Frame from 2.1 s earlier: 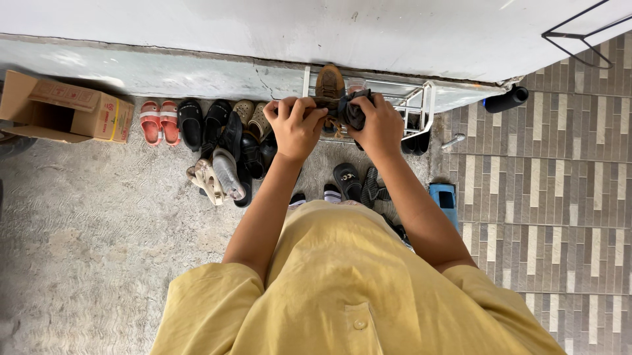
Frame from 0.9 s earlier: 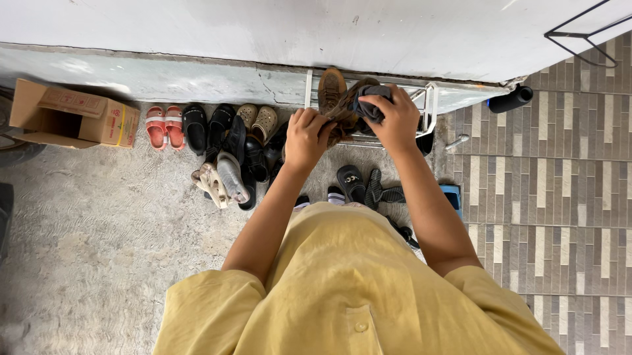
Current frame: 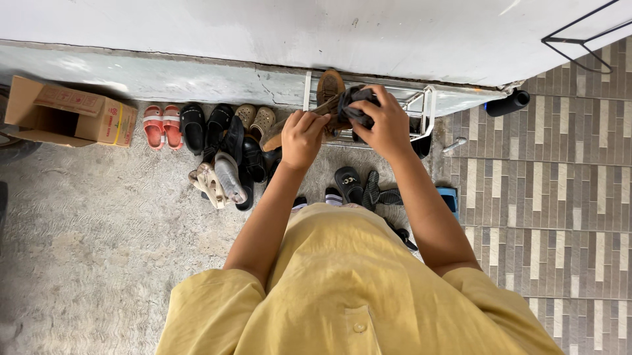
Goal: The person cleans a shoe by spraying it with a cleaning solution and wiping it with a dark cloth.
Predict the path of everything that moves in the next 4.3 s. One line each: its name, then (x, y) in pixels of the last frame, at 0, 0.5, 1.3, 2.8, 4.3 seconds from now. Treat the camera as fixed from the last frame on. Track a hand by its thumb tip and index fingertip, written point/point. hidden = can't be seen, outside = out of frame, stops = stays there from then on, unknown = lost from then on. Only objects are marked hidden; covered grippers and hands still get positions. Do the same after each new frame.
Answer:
brown lace-up shoe: (324, 115) (329, 121) (325, 119) (307, 97) (323, 129)
dark cloth: (357, 106) (351, 103) (354, 153) (366, 124) (338, 109)
left hand: (323, 125)/(327, 117) (324, 123)/(323, 118) (309, 110)/(307, 111) (276, 96)/(281, 98) (311, 113)/(302, 115)
right hand: (352, 121)/(355, 110) (347, 111)/(353, 101) (342, 138)/(341, 123) (366, 107)/(370, 86) (331, 120)/(332, 105)

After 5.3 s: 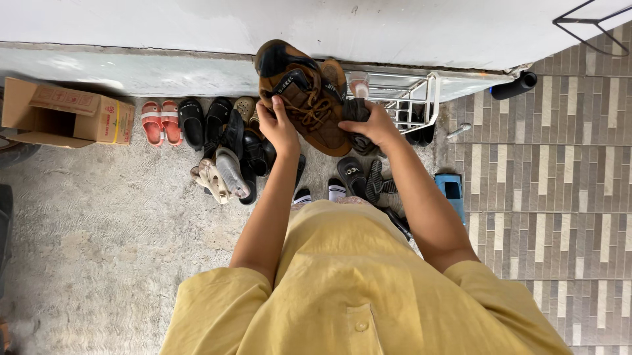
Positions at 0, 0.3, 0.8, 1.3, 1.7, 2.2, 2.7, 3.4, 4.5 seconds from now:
brown lace-up shoe: (304, 99) (315, 114) (331, 135) (334, 143) (337, 129) (329, 108) (347, 92) (322, 112) (311, 100)
dark cloth: (358, 120) (362, 114) (367, 114) (346, 106) (367, 84) (362, 105) (378, 103) (387, 83) (328, 112)
left hand: (275, 98)/(279, 103) (288, 108)/(262, 97) (332, 135)/(317, 118) (326, 120)/(314, 123) (329, 117)/(316, 124) (306, 112)/(303, 122) (350, 145)/(339, 111) (297, 113)/(311, 110) (299, 109)/(311, 108)
right hand: (341, 126)/(350, 115) (354, 124)/(363, 104) (359, 127)/(366, 107) (327, 137)/(335, 106) (357, 95)/(362, 76) (346, 110)/(365, 97) (366, 101)/(381, 91) (391, 83)/(400, 53) (324, 130)/(342, 105)

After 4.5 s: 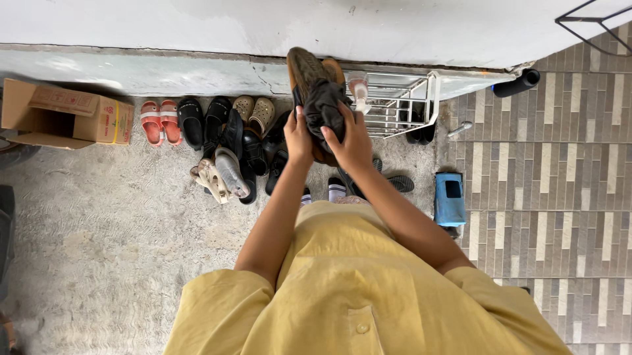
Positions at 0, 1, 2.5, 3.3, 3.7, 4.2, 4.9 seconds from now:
brown lace-up shoe: (310, 99) (326, 122) (394, 102) (388, 83) (393, 72) stops
brown lace-up shoe: (335, 76) (335, 76) (335, 76) (335, 76) (335, 76) (335, 76) (324, 97)
dark cloth: (327, 111) (334, 105) (388, 158) (405, 127) (416, 87) (393, 83) (400, 97)
left hand: (298, 108)/(310, 107) (318, 121)/(318, 116) (392, 114)/(391, 110) (379, 108)/(373, 114) (389, 111)/(380, 95) (332, 103)/(336, 97) (315, 119)/(312, 122)
right hand: (323, 129)/(341, 104) (333, 131)/(342, 108) (383, 157)/(391, 152) (410, 125)/(413, 126) (410, 102)/(429, 88) (381, 102)/(381, 90) (354, 111)/(348, 98)

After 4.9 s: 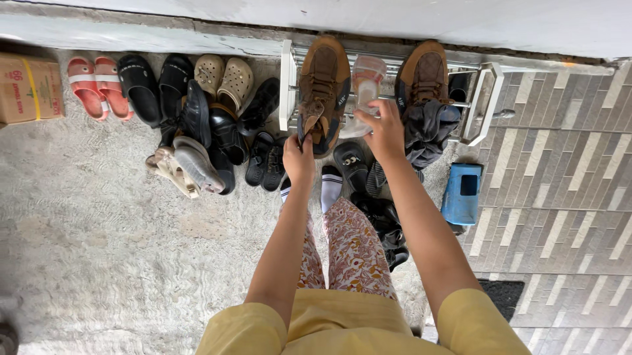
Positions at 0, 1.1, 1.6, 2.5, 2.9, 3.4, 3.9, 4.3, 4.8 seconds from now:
brown lace-up shoe: (322, 96) (244, 145) (204, 125) (179, 115) (162, 92) (164, 94) (180, 90) (176, 95) (242, 191)
clear spray bottle: (365, 91) (361, 207) (322, 214) (308, 158) (298, 171) (312, 149) (295, 148) (286, 158) (315, 159)
left hand: (307, 136)/(302, 137) (254, 231)/(263, 217) (184, 240)/(174, 234) (150, 232)/(157, 222) (140, 192)/(171, 191) (145, 198)/(174, 206) (163, 209)/(179, 201) (197, 212)/(205, 205) (188, 235)/(154, 196)
right hand: (364, 132)/(358, 115) (354, 261)/(358, 209) (258, 272)/(259, 230) (217, 195)/(240, 172) (201, 210)/(229, 200) (230, 172)/(244, 162) (208, 214)/(242, 151) (209, 224)/(225, 172) (279, 245)/(265, 194)

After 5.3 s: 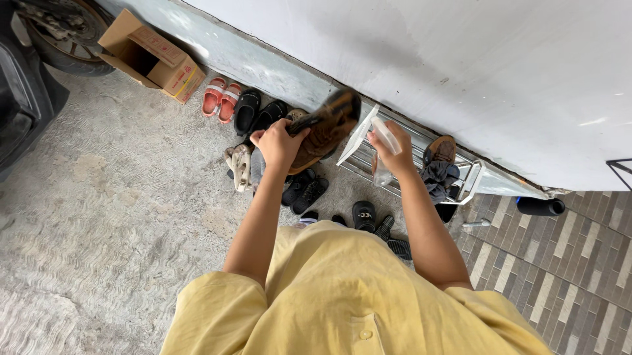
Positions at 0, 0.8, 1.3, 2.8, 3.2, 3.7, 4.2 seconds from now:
brown lace-up shoe: (321, 131) (310, 123) (314, 118) (322, 116) (336, 141) (356, 163) (357, 160)
clear spray bottle: (384, 153) (370, 146) (367, 153) (363, 158) (381, 149) (393, 187) (383, 166)
left hand: (308, 130)/(293, 128) (295, 130)/(291, 141) (289, 121)/(297, 144) (313, 129)/(296, 134) (320, 142)/(308, 148) (342, 160)/(332, 165) (341, 160)/(337, 166)
right hand: (369, 136)/(373, 133) (356, 116)/(357, 124) (348, 126)/(349, 130) (343, 133)/(348, 138) (379, 133)/(382, 139) (386, 174)/(401, 170) (384, 154)/(397, 156)

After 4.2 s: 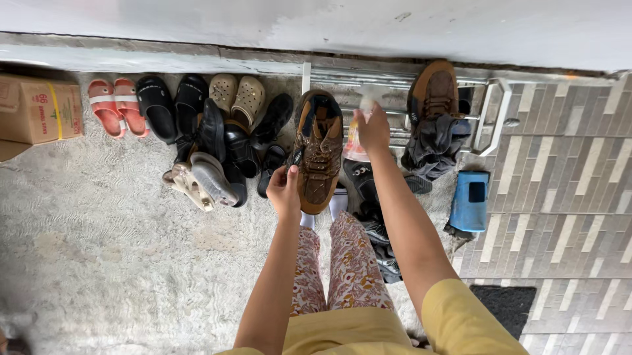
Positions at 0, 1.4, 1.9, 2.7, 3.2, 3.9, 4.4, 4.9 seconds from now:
brown lace-up shoe: (318, 151) (352, 171) (321, 208) (291, 203) (280, 214) (313, 221) (316, 225) (339, 237)
dark cloth: (434, 145) (401, 219) (349, 255) (354, 301) (343, 259) (342, 271) (381, 271) (422, 266)
left hand: (294, 166)/(294, 169) (334, 191)/(321, 194) (292, 232)/(278, 228) (261, 238)/(255, 222) (256, 247)/(248, 236) (286, 244)/(272, 229) (285, 253)/(283, 238) (300, 257)/(303, 242)
right hand: (357, 111)/(376, 101) (386, 232)/(431, 199) (351, 273)/(336, 260) (345, 309)/(340, 300) (336, 271)/(326, 251) (335, 274)/(325, 261) (359, 304)/(389, 218) (413, 300)/(440, 213)

